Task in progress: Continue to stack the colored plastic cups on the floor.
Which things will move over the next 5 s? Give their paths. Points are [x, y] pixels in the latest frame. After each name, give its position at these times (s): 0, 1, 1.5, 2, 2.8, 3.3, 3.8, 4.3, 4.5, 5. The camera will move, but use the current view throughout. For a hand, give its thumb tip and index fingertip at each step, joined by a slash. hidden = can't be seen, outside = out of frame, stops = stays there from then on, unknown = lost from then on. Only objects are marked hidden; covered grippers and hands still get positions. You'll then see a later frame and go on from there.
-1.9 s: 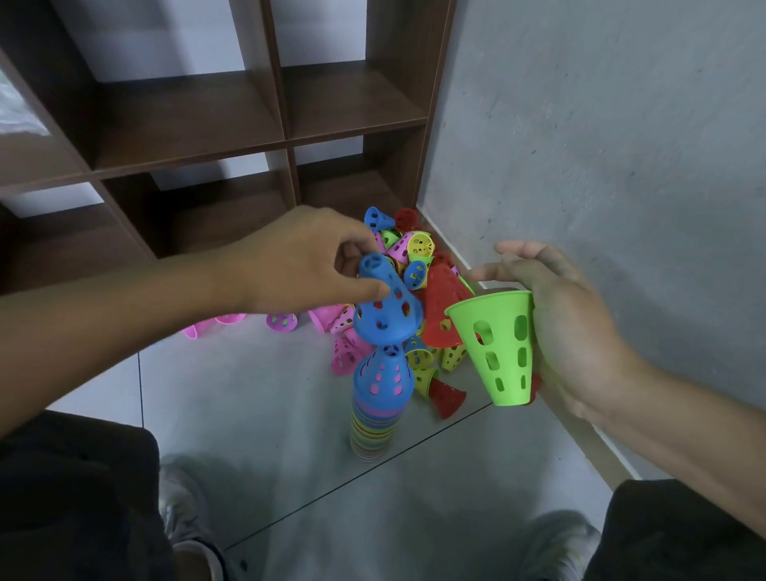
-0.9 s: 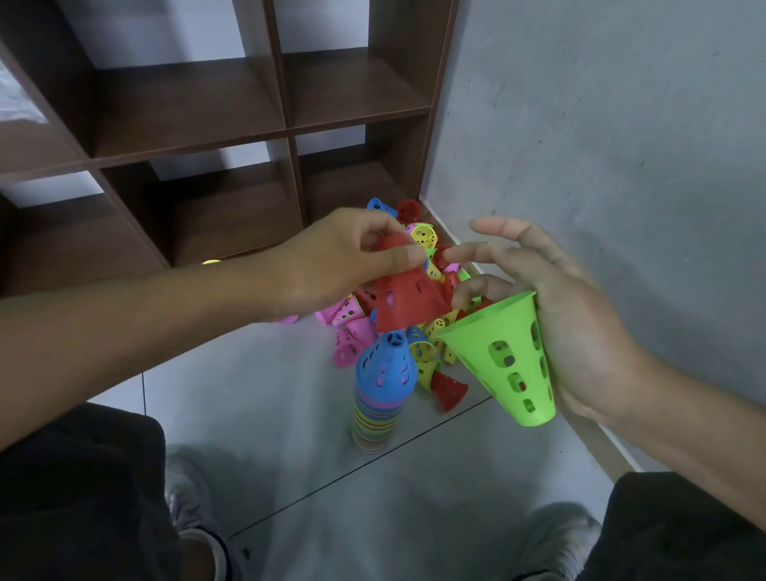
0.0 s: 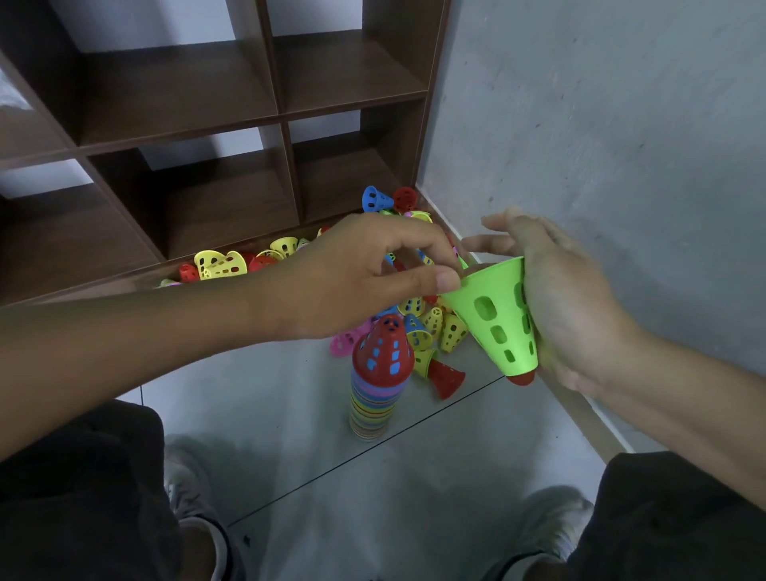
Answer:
green perforated cup: [497, 314] [425, 296] [381, 356] stops
nested pink and blue cups: hidden hidden [387, 310] [387, 310] [395, 324] [388, 318] [372, 303] [377, 256] [371, 231] [381, 182]
nested yellow and red cups: hidden hidden hidden hidden [452, 309] [451, 313] [433, 321] [433, 298] [433, 263] [468, 220]
red perforated cup: hidden hidden hidden hidden hidden hidden [454, 349] [460, 329] [456, 304] [493, 288]
left hand: [456, 272]/[454, 276] [388, 224]/[373, 255] [351, 246]/[338, 263] [378, 260]/[370, 261] [402, 336]/[402, 304] [386, 331]/[392, 301] [371, 316]/[372, 286] [375, 261]/[373, 230] [370, 233]/[376, 194] [369, 162]/[376, 159]
right hand: [506, 212]/[480, 226] [425, 292]/[436, 267] [431, 278]/[431, 254] [455, 284]/[457, 259] [447, 347]/[448, 293] [449, 341]/[447, 301] [442, 322]/[439, 308] [451, 293]/[446, 290] [446, 257]/[442, 253] [487, 220]/[478, 223]

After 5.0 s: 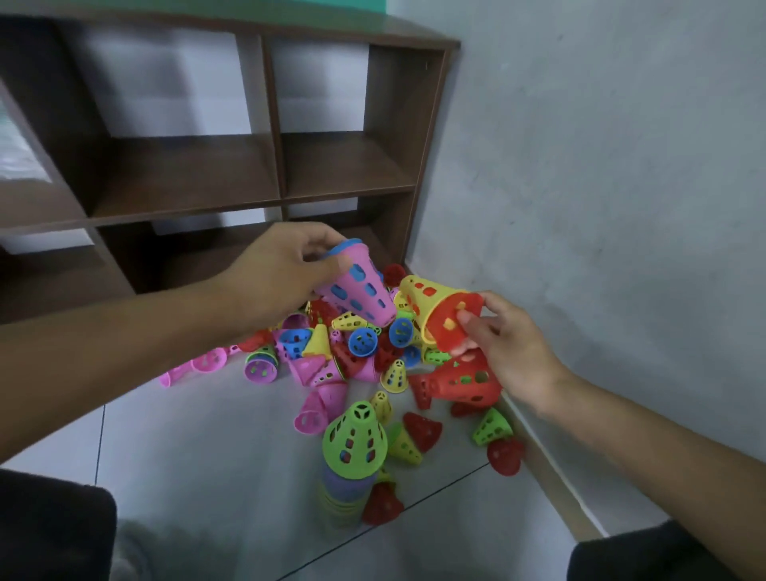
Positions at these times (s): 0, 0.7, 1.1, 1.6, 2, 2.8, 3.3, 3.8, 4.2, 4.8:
nested pink and blue cups: [357, 281] [380, 372] [363, 409] [352, 439] [352, 439] [352, 439] hidden hidden hidden hidden
nested yellow and red cups: [442, 311] [434, 325] [428, 330] [410, 336] [379, 329] [349, 321] [355, 440] [355, 440] [355, 440] hidden
red perforated cup: [466, 379] [465, 392] [460, 396] [448, 398] [422, 392] [440, 398] [441, 394] [427, 374] [404, 342] [356, 435]
left hand: [349, 260]/[356, 257] [366, 333]/[372, 351] [345, 380]/[352, 383] [340, 338]/[341, 348] [386, 287]/[385, 314] [381, 347]/[365, 282] [379, 415]/[393, 338] [393, 384]/[397, 333] [392, 340]/[391, 319] [381, 407]/[371, 381]
right hand: [459, 313]/[451, 315] [454, 329]/[446, 329] [448, 331]/[437, 326] [430, 336]/[419, 334] [402, 327]/[393, 322] [428, 324]/[413, 341] [431, 323]/[417, 339] [450, 293]/[431, 290] [456, 280]/[419, 288] [444, 296]/[419, 314]

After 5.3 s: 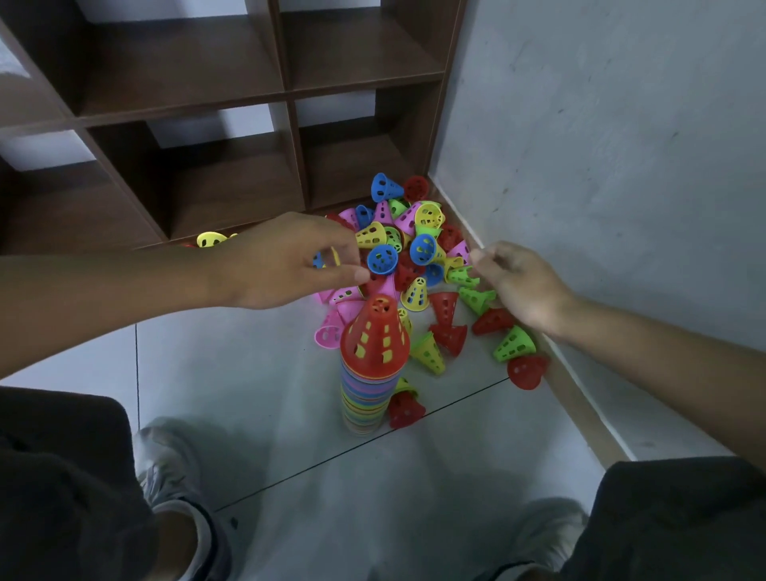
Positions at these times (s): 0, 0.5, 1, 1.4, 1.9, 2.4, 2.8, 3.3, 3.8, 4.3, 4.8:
nested pink cups: hidden [354, 317] [354, 317] [354, 317] [356, 322] [357, 323] [354, 298] [350, 219] [352, 196] [368, 265] [378, 270]
nested pink and green cups: hidden [345, 292] [345, 292] [355, 299] [352, 303] [351, 297] [337, 277] [310, 237] [288, 240] [313, 321] [304, 320]
green perforated cup: [462, 277] [462, 277] [462, 277] [470, 276] [470, 280] [467, 281] [461, 272] [457, 200] [462, 178] [454, 201] [459, 209]
green perforated cup: [478, 300] [478, 300] [478, 300] [470, 291] [471, 297] [467, 301] [463, 295] [462, 232] [470, 231] [463, 260] [470, 264]
red perforated cup: [493, 321] [493, 321] [493, 321] [482, 316] [488, 318] [490, 320] [490, 310] [496, 260] [513, 282] [503, 315] [506, 312]
left hand: [369, 272]/[357, 278] [372, 265]/[362, 269] [356, 302]/[353, 271] [359, 321]/[369, 284] [354, 314]/[359, 295] [356, 311]/[352, 306] [346, 289]/[339, 290] [338, 195]/[324, 218] [333, 142]/[318, 204] [349, 226]/[321, 284] [367, 229]/[348, 282]
right hand: [468, 251]/[469, 274] [476, 312]/[488, 284] [460, 304]/[477, 273] [450, 287]/[480, 267] [462, 292]/[484, 280] [471, 291]/[480, 283] [467, 282]/[477, 275] [464, 216]/[474, 213] [477, 207]/[481, 209] [462, 235]/[470, 232] [468, 241]/[473, 238]

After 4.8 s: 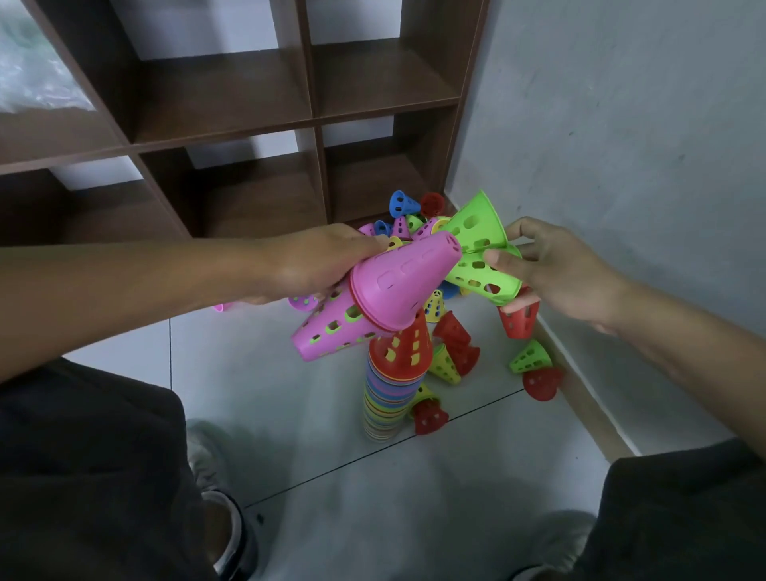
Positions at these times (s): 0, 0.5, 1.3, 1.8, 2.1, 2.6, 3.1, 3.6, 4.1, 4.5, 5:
nested pink cups: [402, 280] [415, 268] [415, 308] [409, 338] [409, 338] [409, 338] hidden hidden hidden hidden hidden
nested pink and green cups: [335, 325] [344, 320] [334, 344] [360, 335] [378, 330] [409, 320] [406, 332] [406, 332] [406, 332] [406, 332] hidden
green perforated cup: [475, 225] [470, 231] [443, 238] [443, 234] [442, 238] [442, 241] [450, 228] [438, 187] [413, 220] [412, 309] [409, 327]
green perforated cup: [486, 276] [477, 283] [470, 283] [459, 280] [461, 282] [462, 284] [465, 270] [447, 246] [478, 242] [470, 243] [460, 234]
red perforated cup: [519, 317] [511, 323] [499, 321] [502, 316] [500, 320] [505, 321] [507, 311] [474, 292] [498, 286] [500, 288] [487, 280]
left hand: [393, 243]/[374, 291] [384, 257]/[370, 291] [393, 286]/[377, 306] unknown
right hand: [484, 254]/[489, 252] [473, 262]/[475, 259] [462, 268]/[463, 259] [464, 264]/[463, 253] [461, 270]/[464, 258] [463, 269]/[466, 260] [466, 256]/[471, 246] [455, 231]/[455, 222] [474, 225]/[474, 211] [476, 227]/[473, 212] [472, 217]/[468, 202]

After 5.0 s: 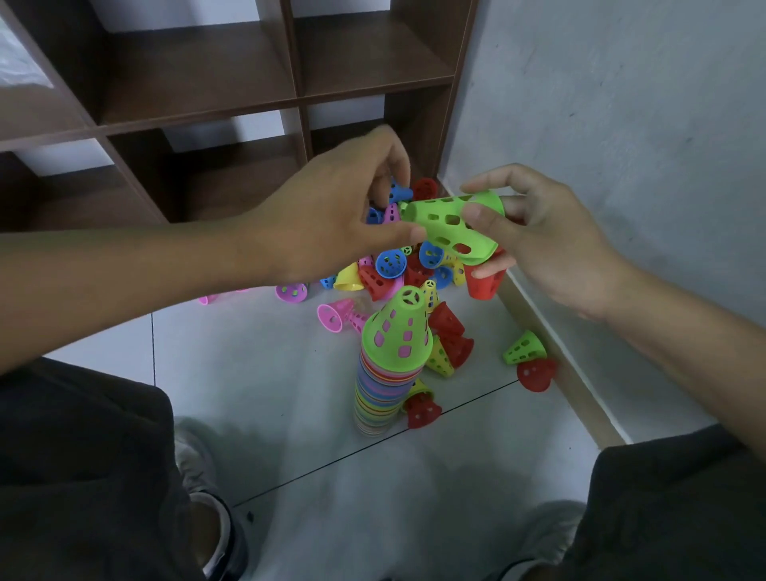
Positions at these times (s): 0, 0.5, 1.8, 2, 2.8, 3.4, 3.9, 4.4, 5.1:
green perforated cup: [455, 226] [435, 199] [398, 330] [398, 330] [398, 330] hidden hidden hidden hidden
red perforated cup: [483, 277] [481, 257] [450, 228] [443, 221] [417, 223] [398, 327] stops
left hand: [426, 230]/[407, 186] [425, 184]/[404, 163] [446, 251]/[434, 182] [438, 281]/[438, 181] [433, 190]/[422, 175] [434, 278]/[427, 251] [400, 249]/[394, 242] [390, 250]/[389, 238] [389, 303]/[387, 273]
right hand: [468, 208]/[463, 191] [486, 175]/[472, 178] [508, 143]/[468, 153] [514, 140]/[468, 157] [488, 177]/[460, 190] [489, 186]/[467, 194] [480, 252]/[478, 254] [442, 272]/[448, 238] [416, 299]/[420, 272]

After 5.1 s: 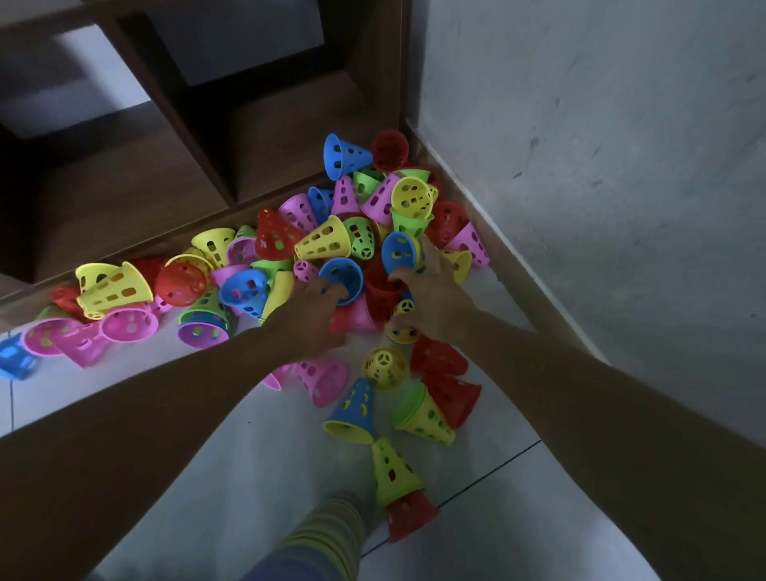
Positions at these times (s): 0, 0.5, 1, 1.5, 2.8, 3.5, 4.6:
red perforated cup: [339, 320] [329, 321] [317, 317] [310, 323] hidden hidden hidden
blue perforated cup: [340, 280] [326, 285] [312, 282] [304, 286] hidden hidden hidden
nested pink and red cups: [361, 315] [361, 315] [354, 326] [355, 332] hidden hidden hidden
yellow perforated cup: [402, 322] [390, 328] [398, 329] [398, 336] outside outside hidden
nested yellow and blue cups: [403, 254] [377, 273] [380, 278] [377, 282] hidden hidden hidden
left hand: [348, 340]/[342, 289] [335, 340]/[327, 301] [329, 327]/[317, 296] [328, 327]/[309, 297] unknown
right hand: [389, 327]/[391, 281] [379, 310]/[380, 292] [392, 294]/[398, 297] [394, 298]/[396, 291] [628, 425]/[576, 527] outside unknown

